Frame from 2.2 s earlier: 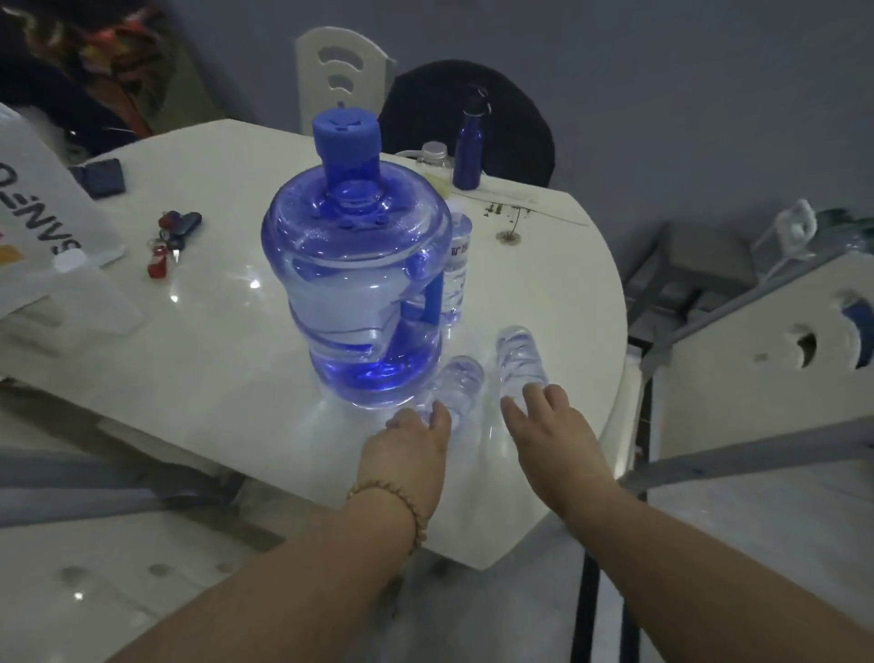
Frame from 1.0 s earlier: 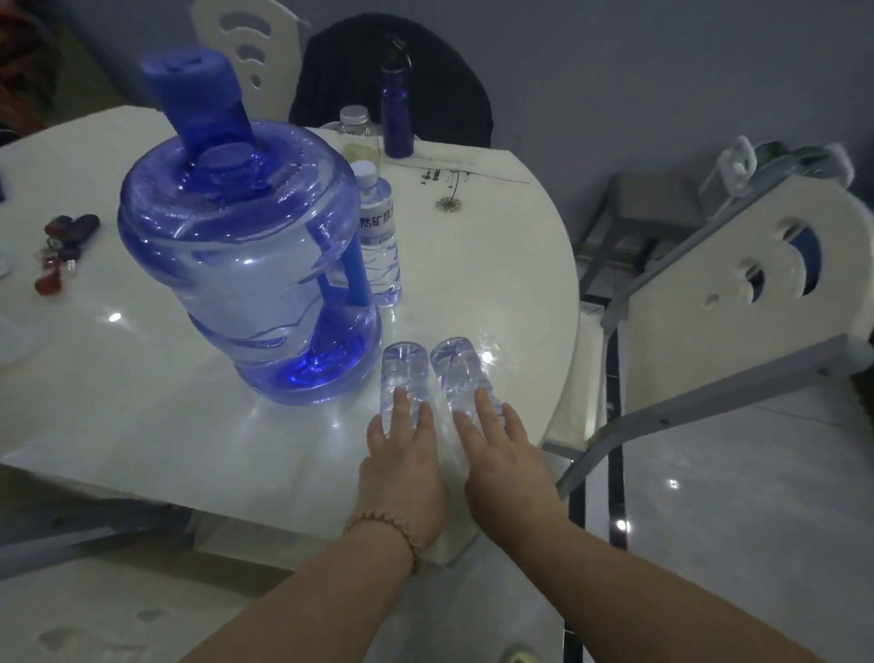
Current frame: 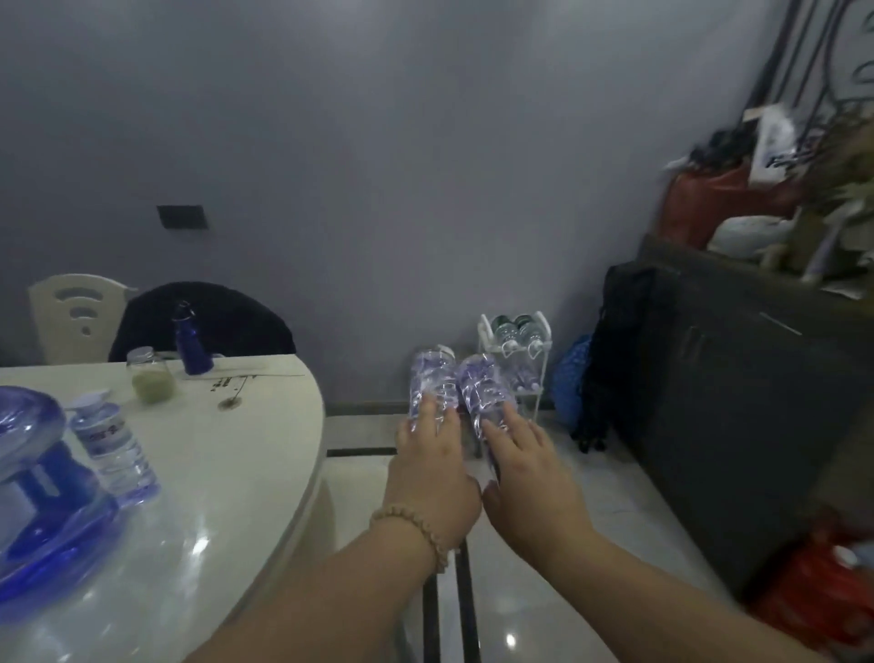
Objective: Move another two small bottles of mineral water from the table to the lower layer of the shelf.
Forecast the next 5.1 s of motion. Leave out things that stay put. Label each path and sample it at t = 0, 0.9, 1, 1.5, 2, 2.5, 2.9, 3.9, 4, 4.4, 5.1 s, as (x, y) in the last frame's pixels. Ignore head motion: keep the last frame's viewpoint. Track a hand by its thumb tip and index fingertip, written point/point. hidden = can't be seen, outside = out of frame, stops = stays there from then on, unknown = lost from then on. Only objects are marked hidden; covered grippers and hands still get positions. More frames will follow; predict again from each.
small clear water bottle: (433, 390) (591, 323) (586, 321) (552, 346) (515, 362) (503, 378) (498, 380) (492, 379) stops
small clear water bottle: (486, 396) (631, 318) (623, 314) (583, 328) (539, 338) (517, 358) (512, 371) stops
left hand: (474, 465)/(451, 391) (611, 365)/(605, 324) (605, 362)/(599, 322) (577, 368)/(562, 343) (536, 377)/(523, 358) (517, 389)/(509, 375) (511, 395)/(504, 383) (502, 390)/(504, 378) (500, 392)/(502, 379) (498, 384)/(497, 372) (499, 389)/(495, 378)
right hand: (484, 478)/(482, 409) (623, 367)/(623, 330) (612, 362)/(615, 328) (582, 367)/(574, 345) (544, 374)/(533, 356) (521, 389)/(516, 373) (512, 395)/(510, 380) (504, 394)/(504, 382) (506, 405)/(504, 388) stops

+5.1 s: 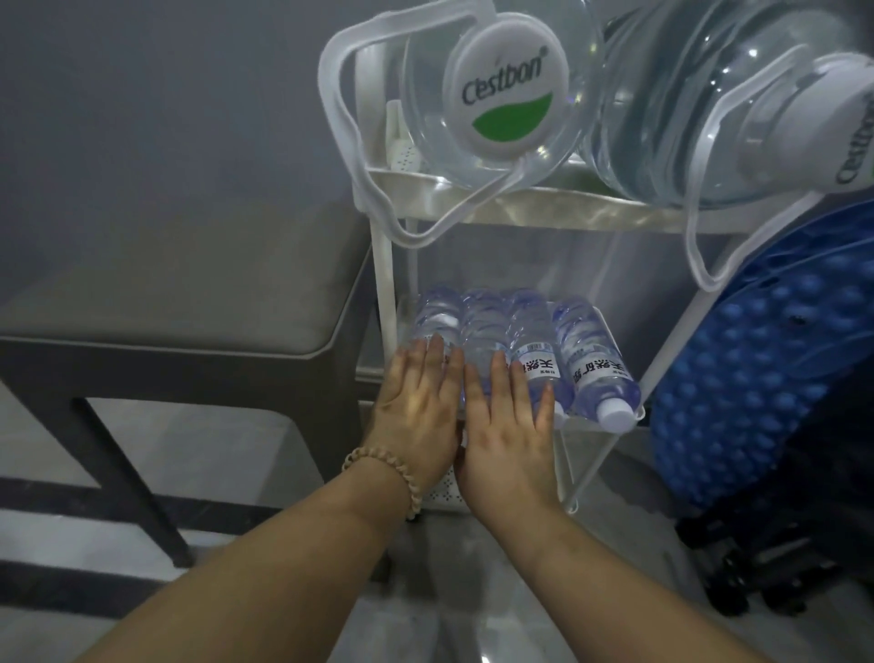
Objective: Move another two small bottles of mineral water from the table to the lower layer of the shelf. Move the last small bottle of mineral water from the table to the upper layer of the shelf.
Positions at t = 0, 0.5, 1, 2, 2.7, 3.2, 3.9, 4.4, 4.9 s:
left hand: (455, 402)/(447, 348) (262, 570)/(285, 407) unknown
right hand: (467, 449)/(479, 373) (321, 532)/(346, 397) unknown

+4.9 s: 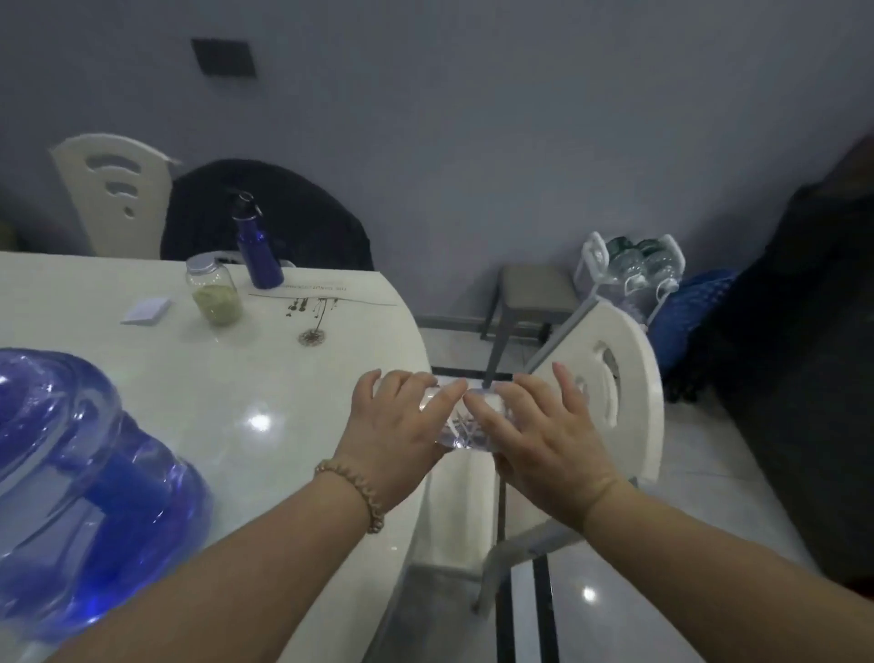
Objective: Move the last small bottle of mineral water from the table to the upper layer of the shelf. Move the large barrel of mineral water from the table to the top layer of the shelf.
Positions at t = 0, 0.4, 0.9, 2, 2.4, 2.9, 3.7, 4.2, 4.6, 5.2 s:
small clear water bottle: (462, 417) (739, 362) (818, 325) (684, 237) (663, 238) (642, 243) stops
left hand: (446, 446)/(448, 385) (766, 383)/(776, 317) (837, 333)/(853, 284) (685, 232)/(698, 210) (664, 243)/(654, 226) (641, 255)/(634, 243) (645, 249)/(636, 231) (694, 215)/(685, 188) (724, 194)/(716, 155) (760, 321)/(786, 253)
right hand: (501, 454)/(478, 392) (824, 410)/(804, 331) outside/(865, 300) (715, 251)/(703, 227) (676, 241)/(680, 225) (641, 247)/(652, 234) (645, 239)/(657, 223) (699, 207)/(708, 189) (723, 196)/(728, 163) (745, 317)/(771, 241)

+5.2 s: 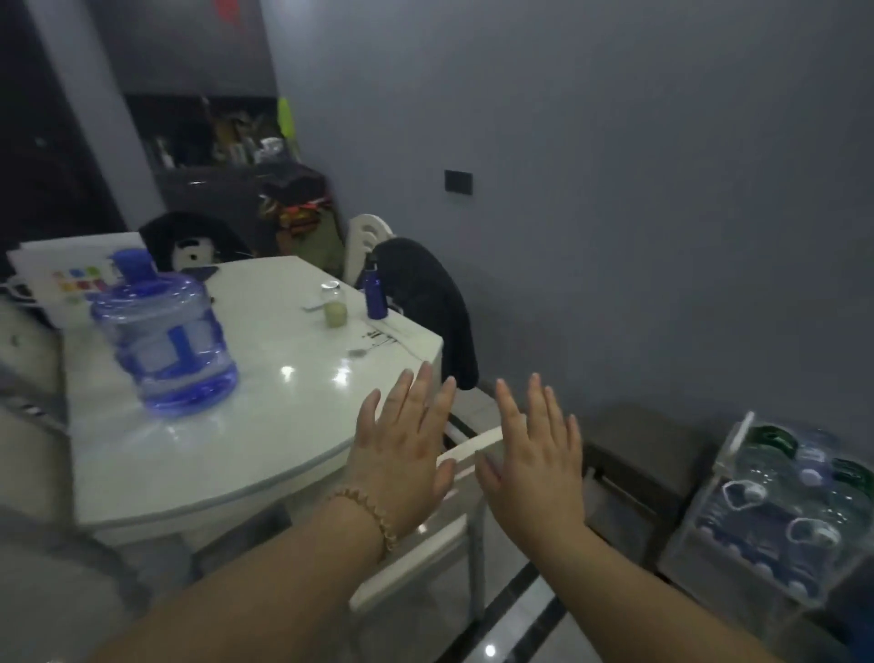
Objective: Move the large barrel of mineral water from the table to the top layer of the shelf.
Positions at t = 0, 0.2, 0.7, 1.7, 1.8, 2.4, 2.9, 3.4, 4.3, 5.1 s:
large blue water barrel: (167, 338) (167, 338) (167, 338) (167, 338) (167, 338) (163, 339) (145, 366) (141, 400) stops
left hand: (463, 449)/(445, 369) (274, 478)/(244, 394) (91, 447)/(70, 380) (117, 287)/(130, 255) (126, 282)/(139, 251) (130, 277)/(143, 255) (110, 298)/(123, 272) (101, 325)/(112, 294) (86, 336)/(117, 308) (110, 321)/(117, 307)
right hand: (473, 445)/(507, 374) (299, 471)/(324, 393) (124, 428)/(141, 363) (143, 339)/(128, 293) (140, 341)/(130, 293) (135, 348)/(130, 301) (120, 382)/(115, 327) (123, 410)/(113, 361) (113, 397)/(86, 351) (110, 389)/(91, 350)

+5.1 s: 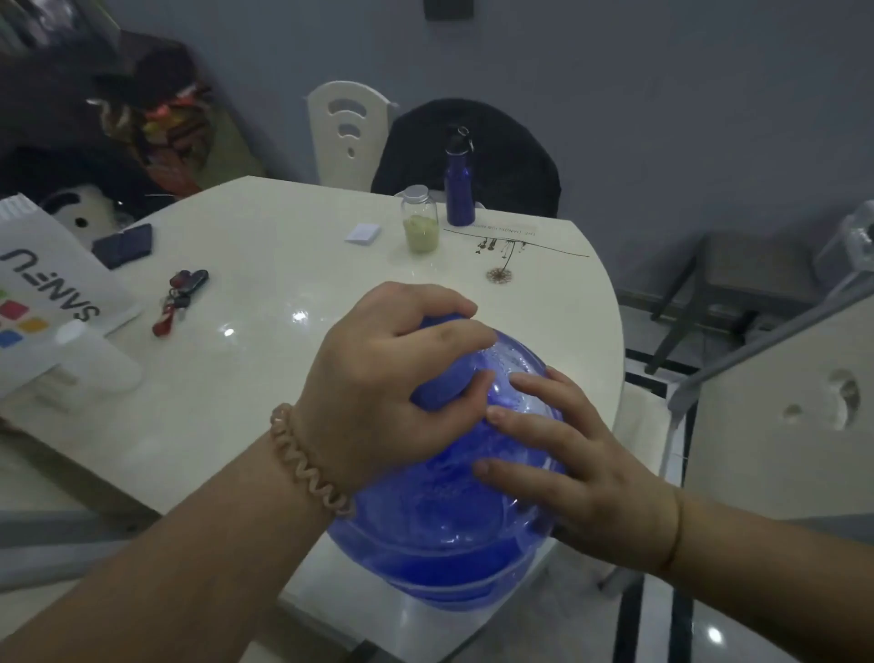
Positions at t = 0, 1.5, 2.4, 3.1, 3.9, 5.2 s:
large blue water barrel: (448, 472) hidden outside outside outside (813, 170)

